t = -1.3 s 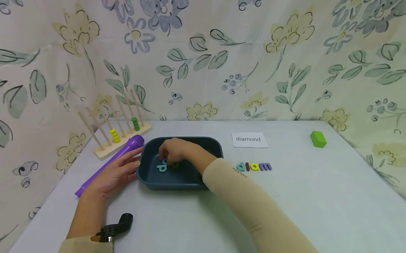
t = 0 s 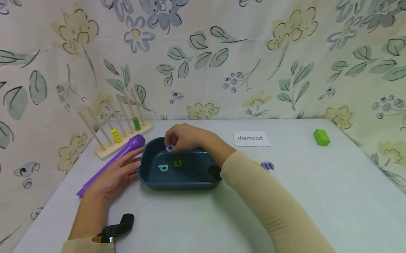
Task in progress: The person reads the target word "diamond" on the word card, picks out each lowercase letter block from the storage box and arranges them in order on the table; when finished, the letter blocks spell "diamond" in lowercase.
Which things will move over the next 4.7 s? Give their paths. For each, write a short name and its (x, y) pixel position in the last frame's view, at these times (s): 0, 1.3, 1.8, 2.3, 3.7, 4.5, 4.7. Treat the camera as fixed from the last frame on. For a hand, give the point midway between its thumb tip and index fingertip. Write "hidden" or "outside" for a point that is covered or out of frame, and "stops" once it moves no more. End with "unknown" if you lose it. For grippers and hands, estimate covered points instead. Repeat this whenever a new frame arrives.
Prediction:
purple letter o block: (170, 148) (189, 138) (194, 139) (204, 140) (260, 154) (280, 156) (281, 157)
right hand: (169, 150) (187, 140) (192, 141) (203, 142) (259, 157) (279, 159) (280, 160)

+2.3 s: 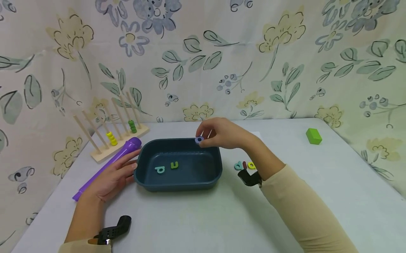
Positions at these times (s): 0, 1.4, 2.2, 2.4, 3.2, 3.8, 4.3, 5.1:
purple letter o block: (199, 140) (254, 153) (273, 154) (274, 156) (274, 163) stops
right hand: (198, 142) (253, 156) (272, 157) (274, 159) (273, 165) (272, 166) (272, 166) (258, 148)

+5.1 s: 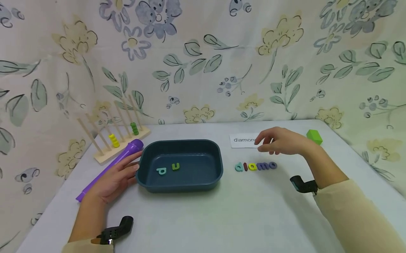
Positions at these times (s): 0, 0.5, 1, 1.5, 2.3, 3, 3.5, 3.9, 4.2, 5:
right hand: (258, 149) (240, 140) (215, 139) (195, 139) (175, 151) (173, 165) (176, 169) (177, 169) (177, 165) (182, 168)

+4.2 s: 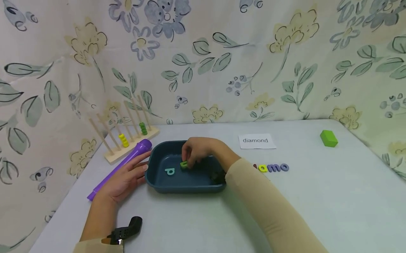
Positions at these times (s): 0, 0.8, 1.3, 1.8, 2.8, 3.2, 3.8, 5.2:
green letter n block: (184, 164) (189, 169) (188, 168) (185, 162) (194, 142) (205, 139) (217, 137) (233, 140)
right hand: (185, 165) (190, 168) (189, 168) (185, 164) (194, 144) (204, 140) (216, 138) (234, 138)

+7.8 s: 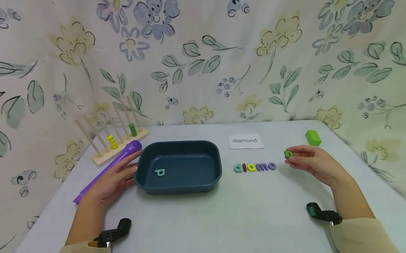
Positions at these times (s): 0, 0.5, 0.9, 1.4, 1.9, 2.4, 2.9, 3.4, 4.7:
green letter n block: (288, 154) (283, 164) (282, 165) stops
right hand: (290, 156) (284, 165) (283, 166) (281, 167) (281, 167) (280, 165) (279, 150) (263, 141) (191, 136)

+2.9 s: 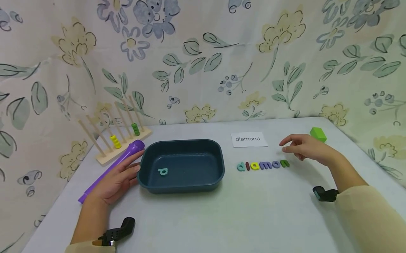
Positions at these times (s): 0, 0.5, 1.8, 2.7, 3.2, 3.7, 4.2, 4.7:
right hand: (282, 149) (267, 139) (193, 135) (168, 155) (162, 165) (160, 171) (164, 173) (165, 174)

